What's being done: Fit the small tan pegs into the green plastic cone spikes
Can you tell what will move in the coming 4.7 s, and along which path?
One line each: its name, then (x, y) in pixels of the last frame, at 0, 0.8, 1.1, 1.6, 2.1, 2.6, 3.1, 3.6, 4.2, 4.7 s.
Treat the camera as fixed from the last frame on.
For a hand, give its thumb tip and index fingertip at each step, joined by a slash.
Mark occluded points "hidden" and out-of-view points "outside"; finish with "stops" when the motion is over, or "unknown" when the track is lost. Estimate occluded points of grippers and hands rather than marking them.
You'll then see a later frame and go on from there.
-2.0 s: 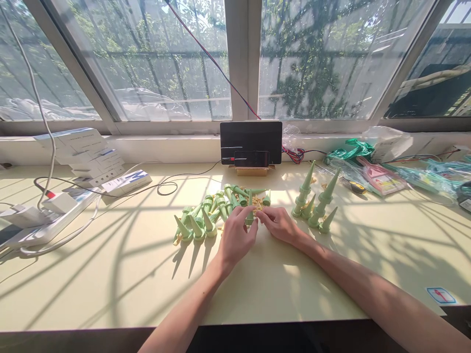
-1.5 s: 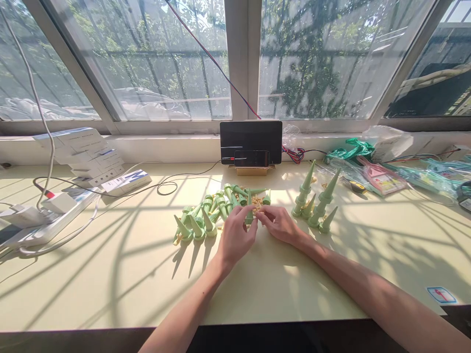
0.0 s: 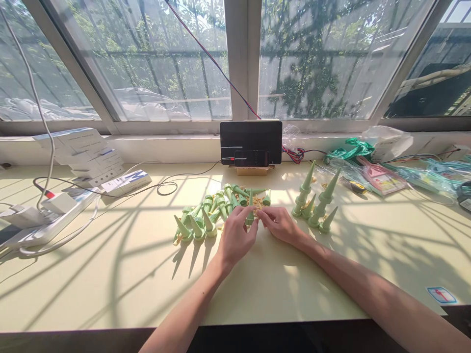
right hand: (257, 211)/(266, 226) (257, 211)/(265, 226) (257, 213)/(263, 226) (257, 213)/(259, 218) (259, 210)/(267, 228) (258, 212)/(259, 214) (259, 211)/(262, 220) (258, 211)/(258, 219) (259, 212)/(261, 221) (258, 210)/(262, 221)

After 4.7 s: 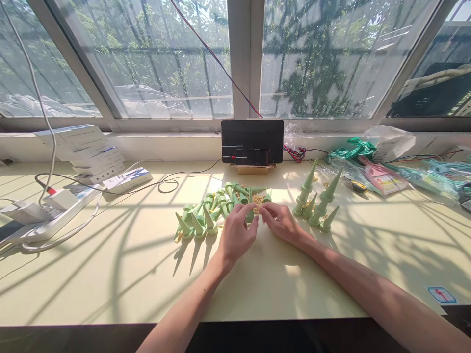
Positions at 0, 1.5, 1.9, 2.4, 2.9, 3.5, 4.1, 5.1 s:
left hand: (256, 217)/(259, 208) (255, 217)/(258, 208) (256, 218)/(258, 208) (257, 219)/(260, 210) (256, 218)/(258, 208) (256, 218)/(259, 210) (258, 214)/(250, 203) (262, 218)/(258, 214)

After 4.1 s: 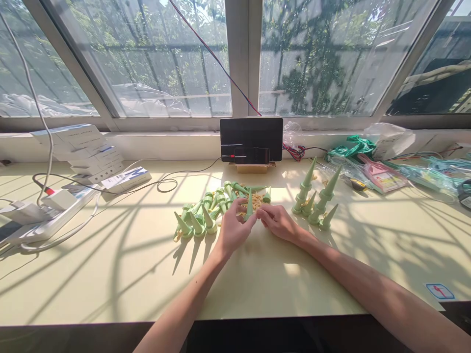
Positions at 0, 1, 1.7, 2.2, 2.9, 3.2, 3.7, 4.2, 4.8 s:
left hand: (257, 213)/(249, 202) (261, 216)/(257, 213) stops
right hand: (258, 210)/(264, 223) (257, 211)/(264, 226) (257, 210)/(260, 227) (257, 212)/(257, 229) (256, 213)/(255, 230) (257, 213)/(258, 228) stops

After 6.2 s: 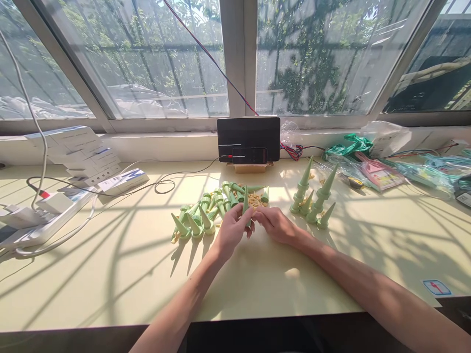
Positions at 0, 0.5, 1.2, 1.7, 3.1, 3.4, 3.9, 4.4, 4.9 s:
green plastic cone spike: (246, 207) (246, 208) (245, 209) (246, 206) (250, 210) (250, 211) (251, 211) (255, 215) (149, 203)
left hand: (257, 208)/(254, 216) (257, 209)/(254, 213) (256, 210)/(254, 215) (257, 208)/(255, 213) (256, 211)/(255, 212) (255, 210)/(255, 213) (256, 211)/(255, 214) (259, 217)/(257, 218) (165, 202)/(154, 201)
right hand: (255, 213)/(255, 228) (255, 211)/(253, 230) (255, 210)/(254, 229) (255, 209)/(257, 228) (257, 216)/(269, 225) (258, 216)/(269, 225) (255, 214)/(267, 224) (269, 198)/(267, 212) (265, 200)/(265, 215)

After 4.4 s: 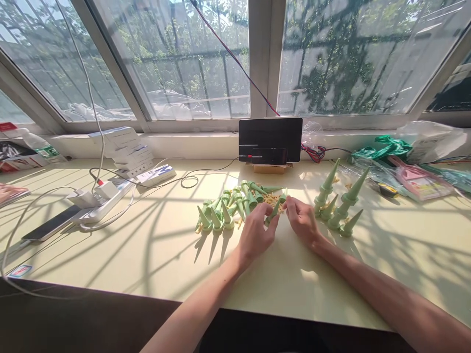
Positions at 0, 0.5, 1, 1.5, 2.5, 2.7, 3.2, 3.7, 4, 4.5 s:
green plastic cone spike: (273, 213) (185, 193) (180, 232) (189, 222) (193, 219) stops
left hand: (277, 216)/(275, 216) (197, 194)/(188, 192) (190, 229)/(180, 232) (198, 221)/(194, 220) (187, 214)/(184, 209) (262, 223)/(265, 227) (264, 204)/(270, 203) (264, 208)/(268, 205) stops
right hand: (288, 198)/(285, 212) (284, 200)/(283, 215) (281, 201)/(280, 217) (279, 203)/(280, 218) (277, 204)/(279, 219) (277, 205)/(279, 220) (278, 205)/(278, 209) (279, 207)/(275, 202) (275, 198)/(271, 199) (265, 193)/(264, 196)

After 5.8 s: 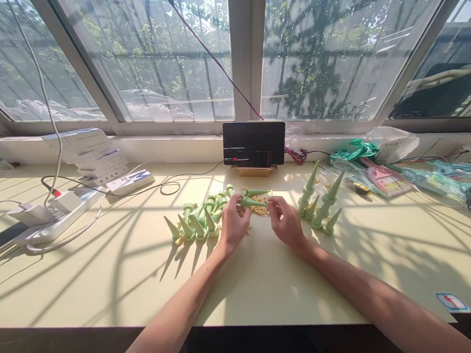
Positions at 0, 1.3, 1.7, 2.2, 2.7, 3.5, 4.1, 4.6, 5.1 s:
green plastic cone spike: (252, 203) (244, 194) (246, 195) (244, 196) (243, 197) (247, 196) (252, 202) stops
small tan peg: hidden hidden hidden hidden hidden (259, 210) (261, 205) (264, 204) (265, 203)
left hand: (249, 208)/(246, 198) (250, 201)/(247, 201) (252, 203)/(250, 204) (250, 202)/(248, 207) (251, 203)/(250, 207) (250, 199)/(251, 205) (255, 201)/(256, 211) stops
right hand: (270, 205)/(267, 205) (252, 227)/(248, 224) (250, 231)/(249, 231) (254, 228)/(252, 228) (253, 228)/(254, 230) (259, 212)/(260, 214) (263, 208)/(258, 207) (265, 206)/(266, 206) (265, 207)/(267, 206)

